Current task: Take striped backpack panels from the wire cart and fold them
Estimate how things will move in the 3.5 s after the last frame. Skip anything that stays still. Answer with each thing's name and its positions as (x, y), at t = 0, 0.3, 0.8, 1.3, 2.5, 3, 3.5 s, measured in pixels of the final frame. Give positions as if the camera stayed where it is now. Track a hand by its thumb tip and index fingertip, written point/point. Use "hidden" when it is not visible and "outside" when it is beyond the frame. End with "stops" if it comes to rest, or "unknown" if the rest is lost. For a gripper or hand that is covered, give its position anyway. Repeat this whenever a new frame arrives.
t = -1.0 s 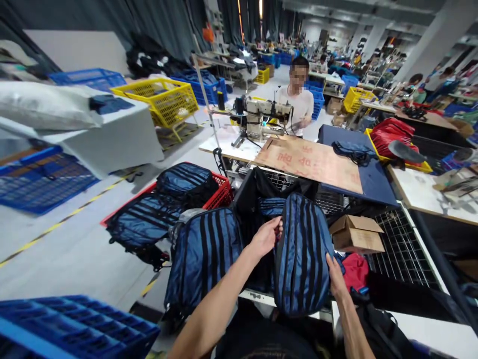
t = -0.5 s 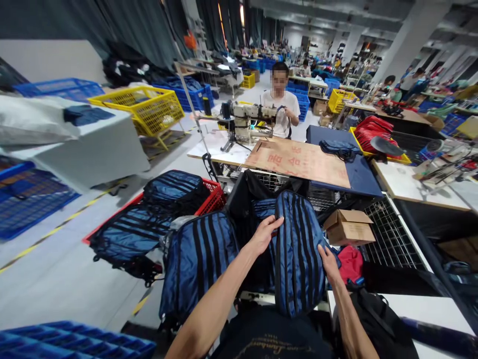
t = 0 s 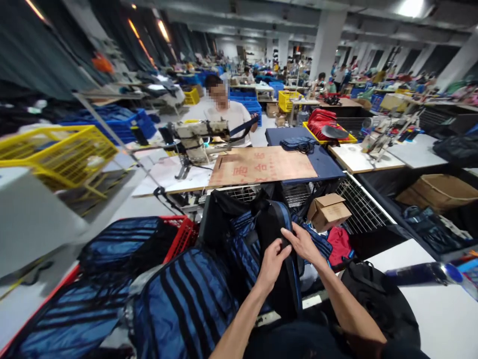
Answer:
blue striped backpack panel: (279, 254) (295, 256) (286, 256) (314, 253) (291, 279) (285, 241) (287, 257)
left hand: (293, 243)/(286, 251) (297, 259)/(287, 271) (287, 233)/(278, 249) (139, 251)/(134, 272) (269, 263)/(269, 265) (248, 239)/(261, 231) (278, 247)/(284, 240)

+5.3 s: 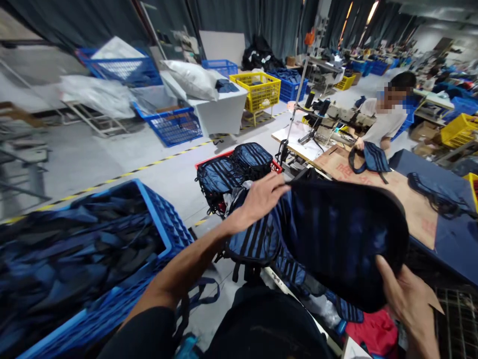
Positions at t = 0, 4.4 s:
blue striped backpack panel: (344, 239) (271, 229)
left hand: (292, 188)/(283, 192) (285, 215)/(277, 214)
right hand: (368, 254)/(374, 270) (452, 290)/(453, 301)

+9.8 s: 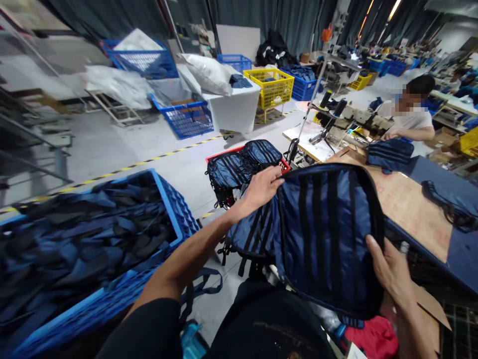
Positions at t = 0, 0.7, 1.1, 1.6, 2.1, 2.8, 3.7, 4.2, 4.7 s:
blue striped backpack panel: (329, 239) (263, 216) (261, 219) (257, 216) stops
blue striped backpack panel: hidden (304, 262) (304, 262) (303, 258) (310, 254) (327, 247) (335, 243) (343, 248) (339, 267)
left hand: (285, 182)/(282, 183) (252, 181)/(254, 171) (264, 228)/(265, 219) (261, 230)/(266, 217) (265, 228)/(265, 217) (352, 252)/(346, 251) (367, 242)/(357, 245) (371, 273)/(365, 271) (347, 226)/(338, 231)

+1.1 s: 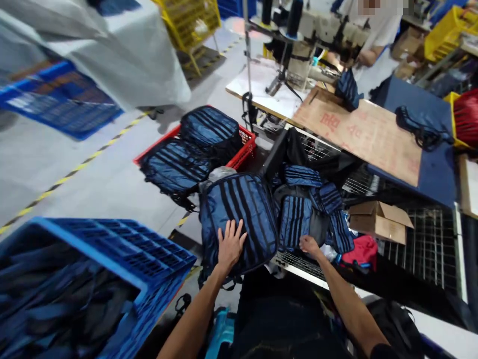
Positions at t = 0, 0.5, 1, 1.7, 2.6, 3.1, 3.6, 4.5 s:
blue striped backpack panel: (299, 221) (296, 221) (302, 221) (318, 221) (326, 221) (335, 222) (333, 240) (393, 248)
left hand: (246, 234)/(243, 221) (244, 233)/(244, 218) (247, 230)/(242, 218) (353, 250)/(344, 242) (373, 244)/(359, 242) (383, 282)/(372, 268) (342, 218)/(332, 225) (306, 223)/(299, 201)
right hand: (297, 235)/(298, 239) (307, 233)/(309, 233) unknown

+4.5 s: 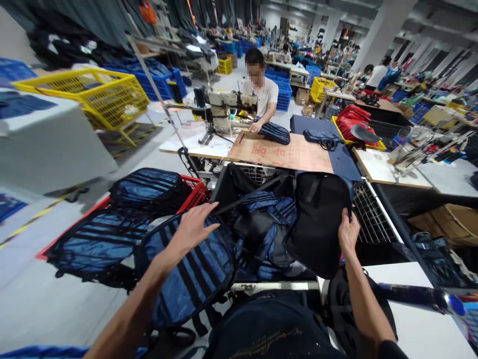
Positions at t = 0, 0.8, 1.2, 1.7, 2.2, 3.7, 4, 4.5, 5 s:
blue striped backpack panel: (320, 221) (307, 244) (284, 268) (282, 234) (280, 231) (290, 228) (280, 231) (256, 255) (273, 243)
left hand: (223, 222)/(217, 210) (309, 264)/(300, 256) (265, 260)/(259, 260) (247, 225)/(256, 221) (246, 222)/(254, 219) (208, 216)/(215, 214) (235, 237)/(244, 234) (232, 230)/(240, 221) (214, 284)/(211, 272)
right hand: (342, 210)/(337, 214) (313, 240)/(307, 227) (319, 274)/(321, 268) (317, 227)/(315, 228) (317, 234)/(320, 236) unknown

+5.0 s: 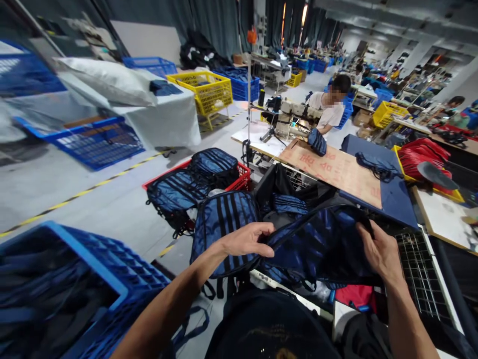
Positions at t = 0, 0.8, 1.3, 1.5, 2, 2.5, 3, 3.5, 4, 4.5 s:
blue striped backpack panel: (321, 244) (237, 218) (229, 230) (228, 230) (223, 228) stops
blue striped backpack panel: hidden hidden (283, 231) (283, 231) (284, 230) (288, 223) (309, 231) (320, 249) (316, 250) (323, 234)
left hand: (273, 253)/(267, 243) (183, 168)/(171, 166) (236, 234)/(235, 224) (238, 235)/(236, 225) (236, 238)/(235, 224) (239, 233)/(236, 223) (320, 235)/(317, 241) (331, 257)/(323, 259) (308, 213)/(299, 216) (351, 239)/(343, 241)
right hand: (358, 228)/(353, 224) (268, 186)/(275, 197) (267, 226)/(268, 225) (286, 251)/(288, 253) (277, 244)/(280, 242) (298, 232)/(299, 236) (321, 265)/(318, 264) (334, 285)/(327, 277) (339, 296)/(331, 295) (333, 243)/(328, 238)

